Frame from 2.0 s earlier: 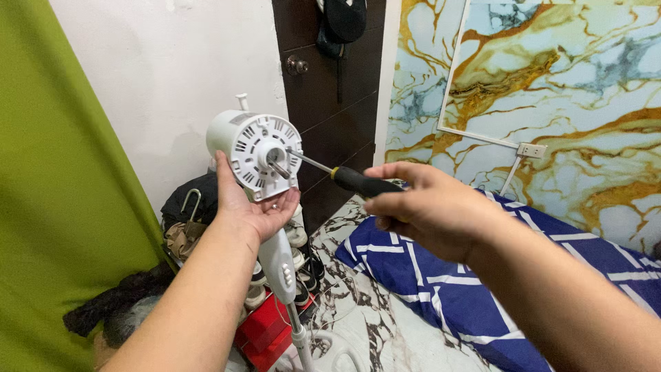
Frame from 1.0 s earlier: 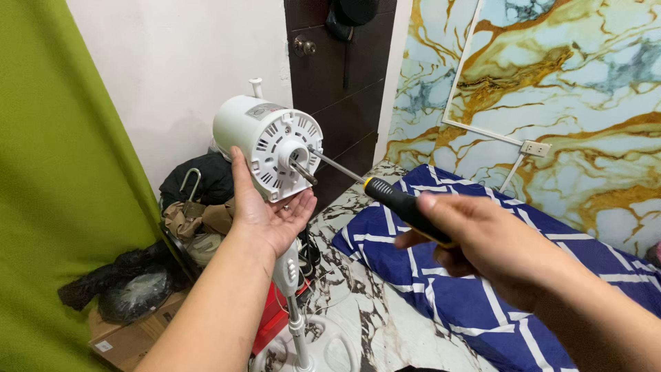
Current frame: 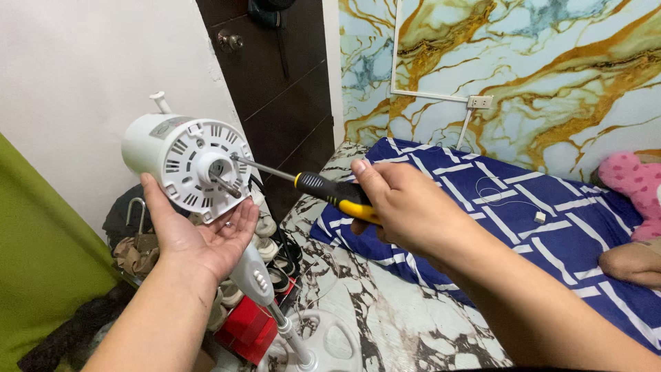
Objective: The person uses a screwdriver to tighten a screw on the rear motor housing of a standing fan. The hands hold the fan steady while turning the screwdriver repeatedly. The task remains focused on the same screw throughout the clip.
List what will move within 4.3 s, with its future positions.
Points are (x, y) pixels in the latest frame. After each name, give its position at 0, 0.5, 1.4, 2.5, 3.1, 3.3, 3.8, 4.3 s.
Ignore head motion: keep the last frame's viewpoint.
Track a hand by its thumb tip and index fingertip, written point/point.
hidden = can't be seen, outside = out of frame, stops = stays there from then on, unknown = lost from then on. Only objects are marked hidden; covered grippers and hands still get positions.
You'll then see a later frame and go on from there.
black and yellow screwdriver: (322, 188) (323, 186) (308, 204) (290, 148) (287, 166) (282, 160) (281, 174) (262, 177)
white standing fan: (198, 165) (198, 168) (196, 168) (164, 121) (162, 123) (163, 125) (158, 129) (147, 137)
small metal screw: (234, 156) (237, 157) (224, 163) (203, 129) (204, 136) (203, 133) (205, 134) (210, 122)
left hand: (138, 177)/(223, 189) (138, 179)/(219, 183) (129, 177)/(216, 177) (110, 162)/(180, 164) (109, 163)/(191, 162) (111, 167)/(188, 161) (107, 171)/(189, 162) (100, 179)/(178, 164)
right hand: (353, 169)/(356, 202) (346, 193)/(351, 194) (325, 185)/(314, 238) (325, 136)/(323, 167) (312, 153)/(301, 195) (306, 149)/(311, 195) (291, 161)/(300, 210) (280, 155)/(281, 208)

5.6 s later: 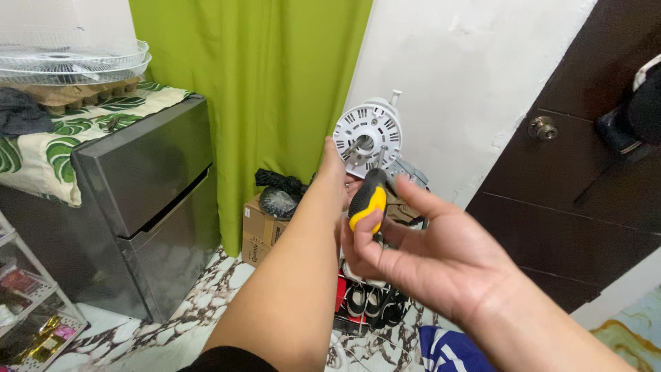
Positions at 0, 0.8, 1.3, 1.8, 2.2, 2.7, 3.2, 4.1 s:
black and yellow screwdriver: (372, 191) (385, 206) (387, 213) (393, 209) (390, 215) (393, 208) (399, 212) (382, 212)
white standing fan: (368, 136) (365, 136) (368, 138) (370, 137) (372, 138) (375, 139) (379, 138) (379, 147)
left hand: (328, 137)/(364, 154) (327, 139)/(361, 161) (329, 140)/(363, 175) (332, 141)/(366, 171) (334, 144)/(366, 171) (337, 147)/(368, 168) (341, 149)/(369, 168) (341, 154)/(372, 174)
right hand: (392, 187)/(348, 203) (402, 202)/(361, 219) (400, 214)/(367, 232) (403, 213)/(379, 221) (410, 229)/(395, 245) (416, 217)/(389, 230) (416, 212)/(389, 241) (385, 227)/(373, 236)

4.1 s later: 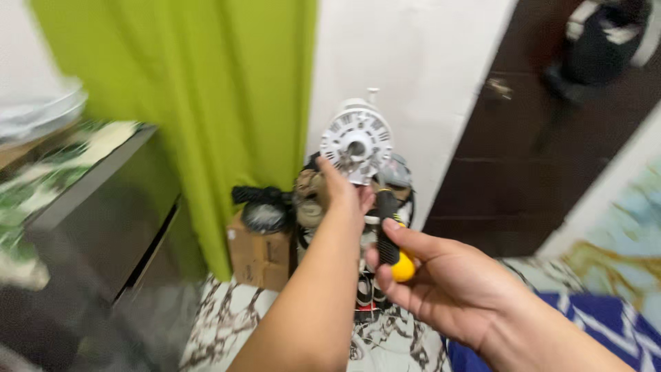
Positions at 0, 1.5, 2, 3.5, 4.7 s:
black and yellow screwdriver: (387, 215) (435, 227) (450, 225) (418, 236) (420, 241)
white standing fan: (356, 143) (376, 158) (377, 162) (384, 160) (374, 157)
small metal screw: (375, 152) (397, 165) (397, 168) (403, 167) (396, 163)
left hand: (320, 158)/(355, 170) (401, 124)/(368, 133) (400, 126)/(364, 132) (403, 124)/(373, 128) (431, 61)/(422, 92)
right hand: (396, 230)/(383, 241) (457, 256)/(455, 264) (451, 261)/(473, 243) (398, 264)/(422, 256) (456, 264)/(408, 256)

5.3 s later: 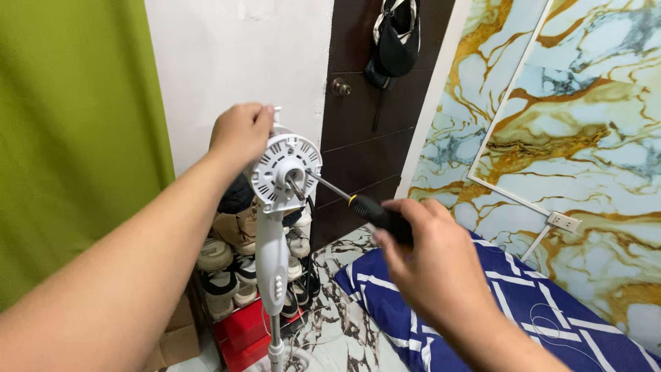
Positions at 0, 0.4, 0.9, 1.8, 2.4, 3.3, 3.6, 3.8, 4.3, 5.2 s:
black and yellow screwdriver: (367, 208) (360, 217) (358, 226) (361, 231) (357, 239) (343, 234) (343, 235) (347, 231) (338, 238) (339, 232)
white standing fan: (284, 170) (288, 173) (284, 173) (286, 172) (286, 172) (293, 172) (295, 173) (292, 174) (309, 174) (309, 174)
small metal screw: (309, 170) (312, 173) (310, 175) (311, 175) (316, 177) stops
left hand: (272, 106)/(271, 131) (270, 115)/(269, 134) (265, 116)/(266, 133) (325, 53)/(327, 54) (294, 80)/(296, 84) (293, 129)/(270, 128) (286, 135)/(261, 136) (265, 145)/(232, 155) (309, 196)/(309, 198) (315, 196)/(314, 195)
right hand: (376, 236)/(393, 223) (374, 243)/(385, 227) (390, 238)/(359, 249) (390, 242)/(370, 252) (376, 234)/(364, 269) (380, 251)/(357, 272) (373, 257)/(357, 271) (368, 241)/(345, 276) (359, 247)/(342, 264) (353, 265)/(343, 264)

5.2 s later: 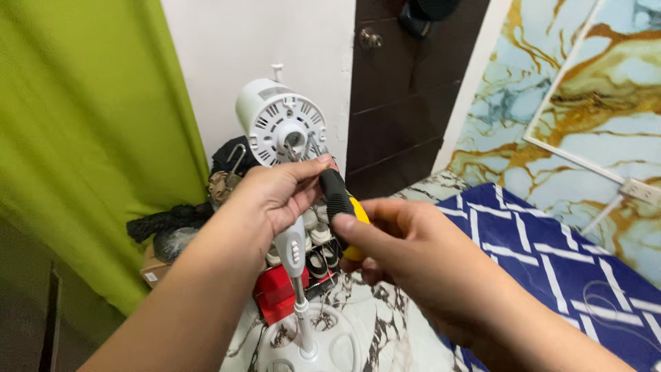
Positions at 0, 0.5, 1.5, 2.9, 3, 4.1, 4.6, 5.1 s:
black and yellow screwdriver: (336, 194) (348, 179) (340, 175) (357, 172) (348, 181) (343, 186) (358, 171) (365, 179)
white standing fan: (284, 127) (284, 127) (284, 127) (284, 127) (284, 127) (284, 127) (284, 127) (264, 128)
small metal screw: (312, 134) (294, 131) (283, 119) (294, 124) (297, 122) (298, 130) (300, 127) (305, 130)
left hand: (321, 158)/(323, 157) (325, 151)/(329, 153) (323, 147)/(330, 151) (333, 151)/(340, 152) (338, 153)/(337, 155) (281, 136)/(289, 138) (279, 134)/(290, 146) (253, 88)/(273, 110)
right hand: (345, 229)/(340, 228) (385, 169)/(352, 189) (366, 180)/(345, 220) (393, 170)/(355, 203) (377, 183)/(371, 188) (351, 192)/(345, 215) (387, 156)/(374, 190) (367, 201)/(384, 192)

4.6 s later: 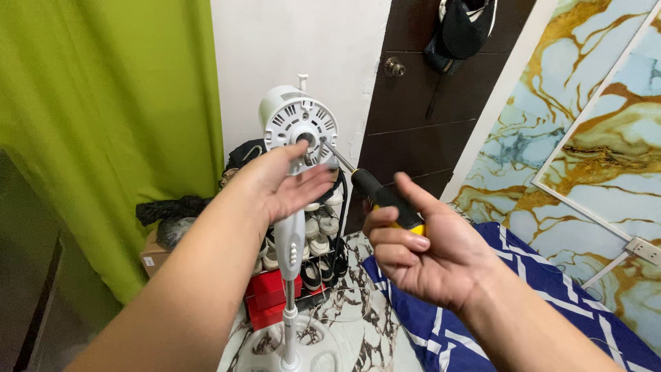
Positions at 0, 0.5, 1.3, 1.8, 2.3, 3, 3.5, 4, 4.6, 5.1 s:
black and yellow screwdriver: (372, 188) (377, 197) (368, 198) (374, 190) (381, 202) (374, 197) (369, 200) (396, 193) (389, 201) (382, 199)
white standing fan: (299, 128) (298, 134) (292, 132) (289, 136) (296, 137) (305, 135) (307, 137) (302, 137) (300, 144) (294, 145)
left hand: (301, 144)/(308, 157) (283, 99)/(297, 121) (279, 100)/(302, 138) (276, 100)/(297, 129) (302, 113)/(268, 85) (294, 123)/(280, 78) (297, 128)/(283, 82) (297, 129)/(280, 84) (298, 132)/(284, 89) (303, 126)/(297, 120)
right hand: (402, 178)/(385, 208) (376, 219)/(393, 213) (385, 202)/(364, 224) (399, 195)/(386, 212) (404, 202)/(393, 221) (390, 211)/(385, 209) (382, 218)/(385, 228) (413, 213)/(415, 202) (426, 223)/(419, 228) (409, 212)/(394, 220)

